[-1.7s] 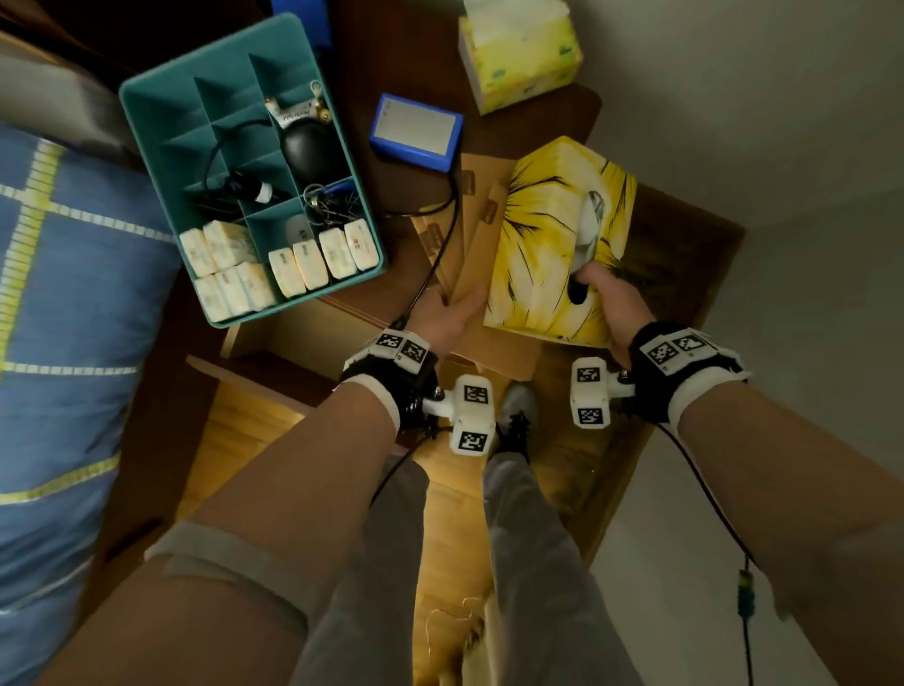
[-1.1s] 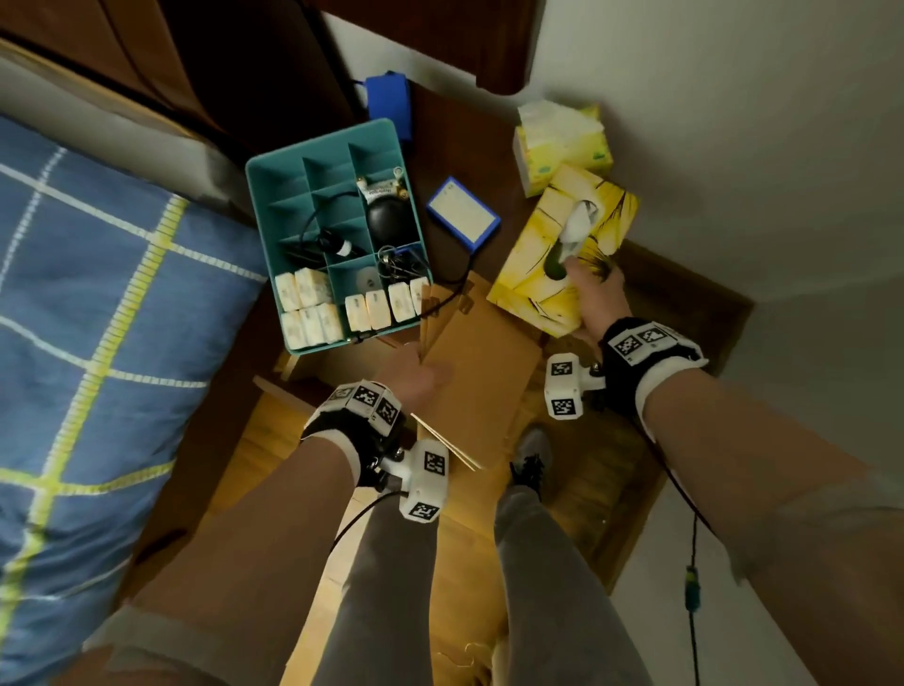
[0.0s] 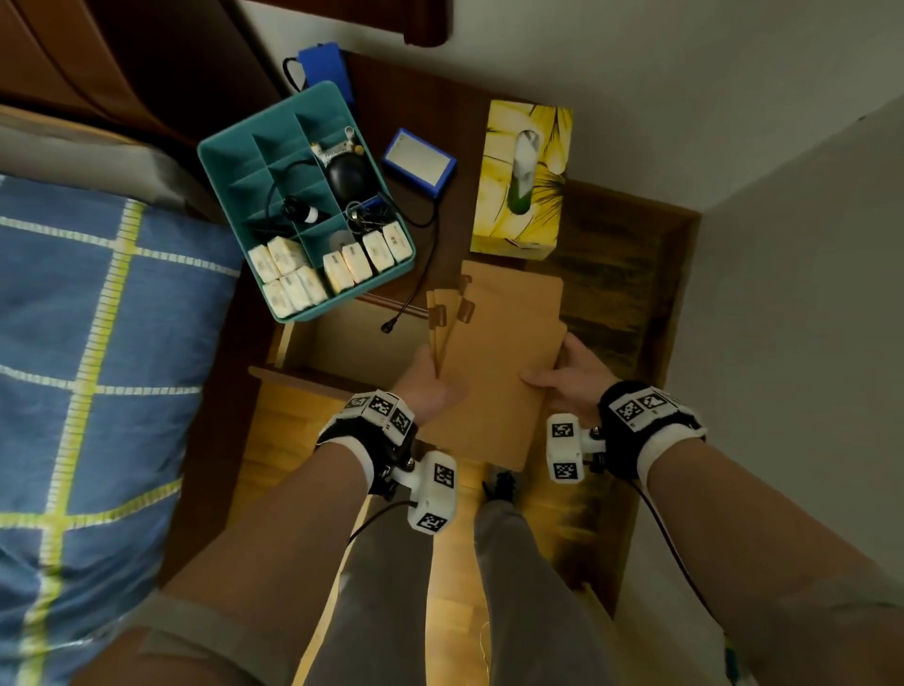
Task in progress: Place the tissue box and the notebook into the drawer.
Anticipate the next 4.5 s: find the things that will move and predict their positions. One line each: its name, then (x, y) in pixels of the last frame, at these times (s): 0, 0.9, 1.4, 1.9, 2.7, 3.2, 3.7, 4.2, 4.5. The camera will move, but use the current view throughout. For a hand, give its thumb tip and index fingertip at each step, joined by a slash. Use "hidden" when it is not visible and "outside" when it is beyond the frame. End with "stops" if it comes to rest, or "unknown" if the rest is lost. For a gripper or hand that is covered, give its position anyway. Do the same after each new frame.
stack of brown notebooks: (494, 361) (488, 279) (490, 274) (405, 374) (372, 364) (379, 340) (375, 347) stops
left hand: (477, 385)/(451, 353) (442, 293)/(430, 255) (432, 290)/(426, 256) (354, 373)/(352, 376) (274, 397)/(288, 395) (257, 370)/(268, 353) (269, 372)/(279, 356) (290, 368)/(301, 355) (358, 324)/(370, 318)
right hand: (517, 378)/(536, 334) (495, 295)/(515, 255) (495, 293)/(513, 257) (422, 382)/(428, 371) (346, 389)/(356, 380) (356, 349)/(378, 337) (345, 364)/(361, 367) (357, 377)/(370, 367) (452, 332)/(453, 335)

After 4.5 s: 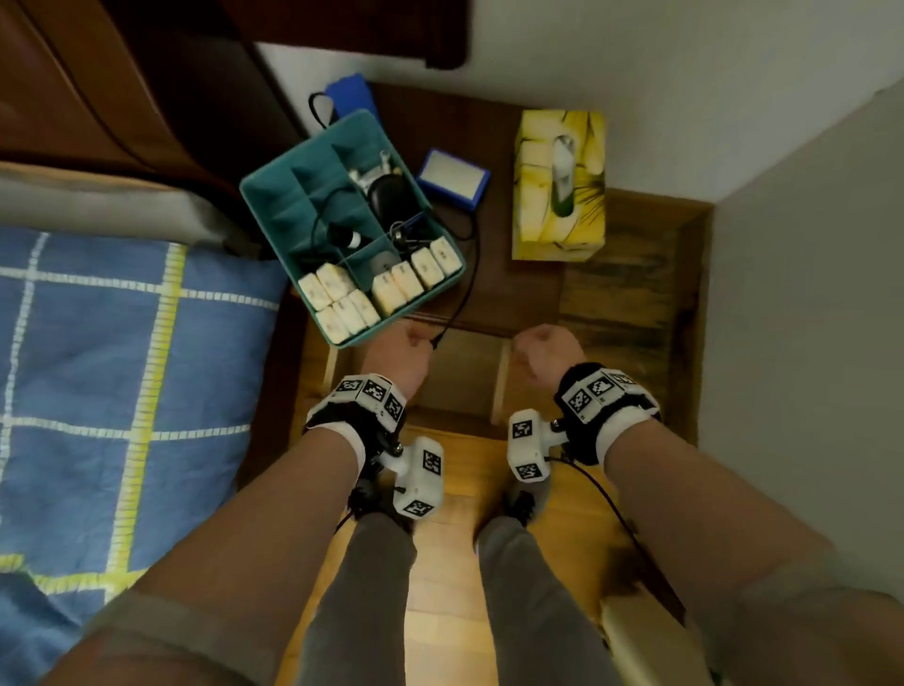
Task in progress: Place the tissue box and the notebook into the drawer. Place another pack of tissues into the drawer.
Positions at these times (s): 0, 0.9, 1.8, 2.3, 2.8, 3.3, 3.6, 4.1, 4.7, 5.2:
yellow floral tissue box: (559, 184) (556, 204) (394, 428) (368, 368) (363, 357) stops
dark wooden nightstand: (455, 212) (455, 212) (455, 212) (455, 212) (455, 212) (455, 212) (455, 212) (455, 212) (466, 206) (460, 248)
left hand: (424, 339)/(433, 331) (482, 309)/(474, 306) (364, 414)/(385, 444) (306, 418)/(313, 423) (313, 425)/(312, 420) (389, 363)/(396, 364) (494, 284)/(493, 281) (540, 250)/(509, 228) (563, 293)/(512, 220) (553, 288)/(521, 233)
right hand: (515, 337)/(515, 340) (565, 235)/(609, 257) (401, 420)/(417, 450) (368, 352)/(401, 373) (376, 383)/(392, 381) (465, 381)/(449, 380) (573, 295)/(569, 286) (570, 197)/(570, 218) (562, 223)/(563, 242) (561, 295)/(554, 313)

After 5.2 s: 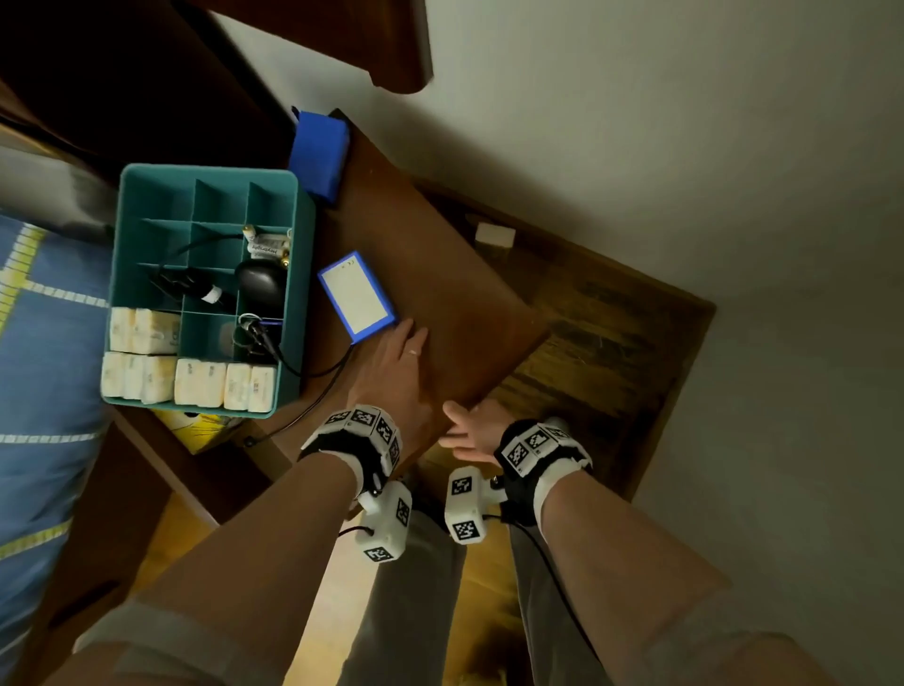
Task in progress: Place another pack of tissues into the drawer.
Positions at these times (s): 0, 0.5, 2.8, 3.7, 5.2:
soft yellow tissue pack: hidden hidden (501, 240) (401, 352) outside
left hand: (430, 403)/(417, 324) (453, 324)/(456, 281) (484, 247)/(430, 180) (349, 371)/(310, 279) outside
right hand: (448, 407)/(443, 417) (539, 338)/(544, 347) (514, 269)/(509, 244) (445, 362)/(448, 359) outside

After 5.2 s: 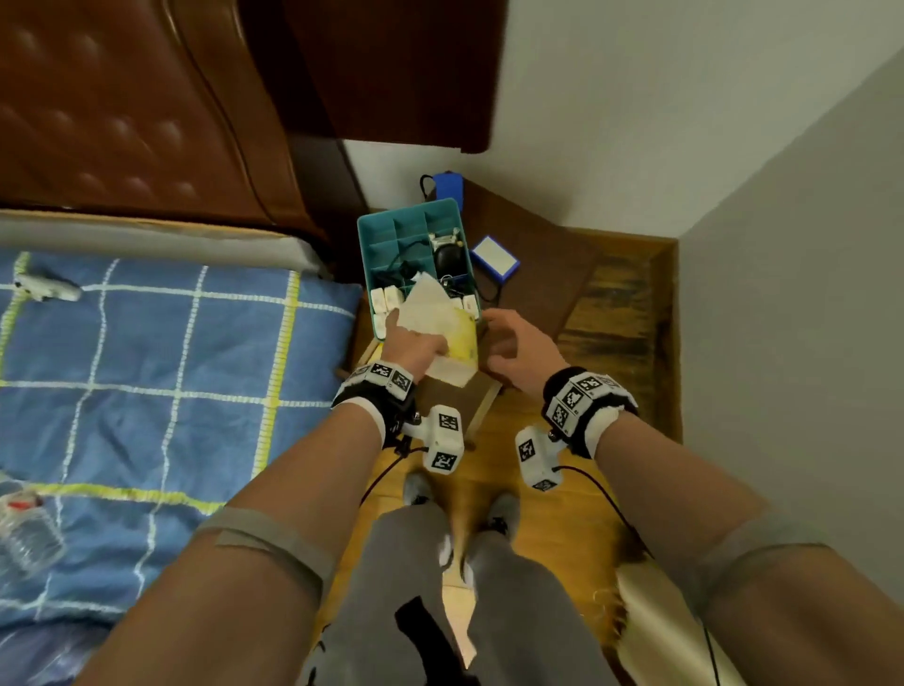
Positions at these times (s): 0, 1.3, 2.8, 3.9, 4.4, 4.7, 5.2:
soft yellow tissue pack: (444, 337) (510, 342) (557, 366) (530, 396) (521, 378) stops
dark wooden nightstand: (487, 280) (491, 280) (519, 275) stops
left hand: (447, 347)/(416, 327) (506, 341)/(494, 348) (554, 365)/(539, 369) (497, 392)/(488, 368) (467, 385)/(454, 369) (462, 394)/(454, 372) (463, 392)/(455, 377)
right hand: (488, 358)/(483, 317) (532, 366)/(526, 382) (563, 366)/(569, 371) (530, 400)/(546, 400) (523, 379)/(542, 378) stops

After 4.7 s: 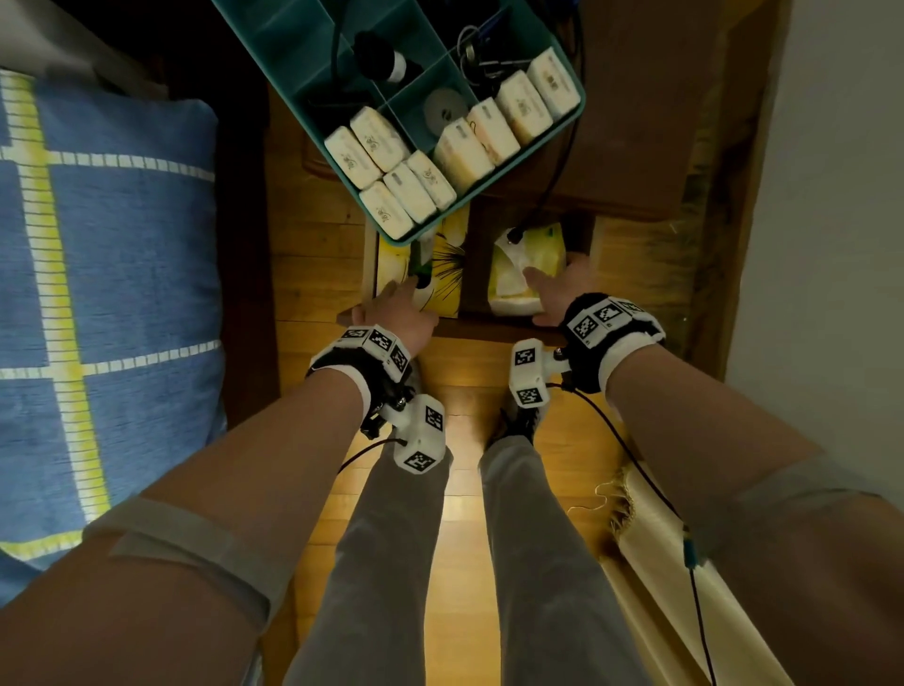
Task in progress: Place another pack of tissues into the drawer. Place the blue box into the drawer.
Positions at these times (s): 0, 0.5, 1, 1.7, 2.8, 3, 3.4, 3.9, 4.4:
soft yellow tissue pack: (525, 269) (520, 265) (517, 273) (505, 262) (497, 277) (504, 274) stops
teal compartment organizer: (403, 68) (403, 68) (403, 68) (403, 68) (403, 68) (403, 68) (403, 68) (392, 49) (419, 58)
left hand: (429, 315)/(411, 272) (429, 312)/(414, 282) (431, 310)/(416, 279) (430, 303)/(419, 276) (424, 303)/(410, 275) (426, 302)/(417, 276) (457, 288)/(457, 278) (323, 139)/(286, 148) (359, 94)/(328, 116)
right hand: (525, 273)/(558, 264) (529, 279)/(558, 260) (520, 290)/(534, 249) (494, 290)/(503, 262) (491, 297)/(515, 292) (508, 290)/(517, 285) (564, 279)/(551, 280) (553, 54)/(574, 46) outside

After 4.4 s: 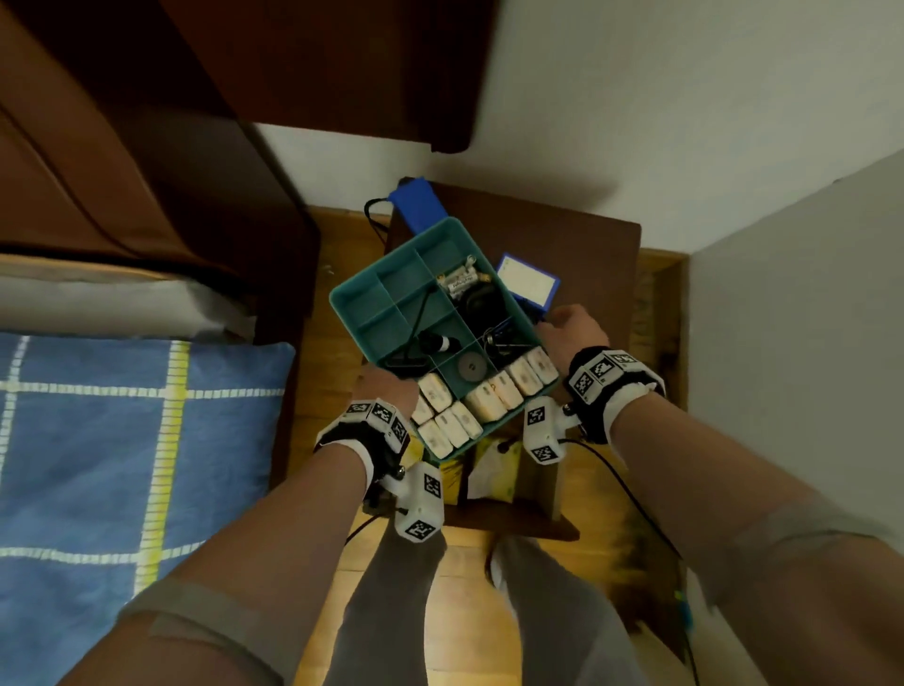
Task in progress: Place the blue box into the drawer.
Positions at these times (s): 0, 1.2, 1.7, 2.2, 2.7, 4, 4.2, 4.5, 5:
blue box with white label and cord: (527, 283) (522, 278) (522, 281) (521, 276) (536, 247) (884, 374) outside outside (746, 489)
blue box with cord: (418, 205) (428, 205) (436, 217) (426, 187) (427, 154) (779, 443) (852, 557) (864, 628) (466, 443)
teal compartment organizer: (444, 339) (465, 368) stops
left hand: (410, 382)/(385, 384) (425, 211)/(395, 188) (437, 216)/(392, 179) (434, 186)/(389, 176) (427, 140)/(405, 155) (813, 494)/(784, 381) (869, 611)/(877, 477) (892, 672)/outside (705, 401)/(483, 295)
right hand: (539, 323)/(553, 316) (520, 292)/(529, 262) (520, 293)/(530, 263) (518, 290)/(530, 259) (540, 256)/(550, 239) (873, 405)/(883, 312) outside outside (757, 439)/(719, 306)

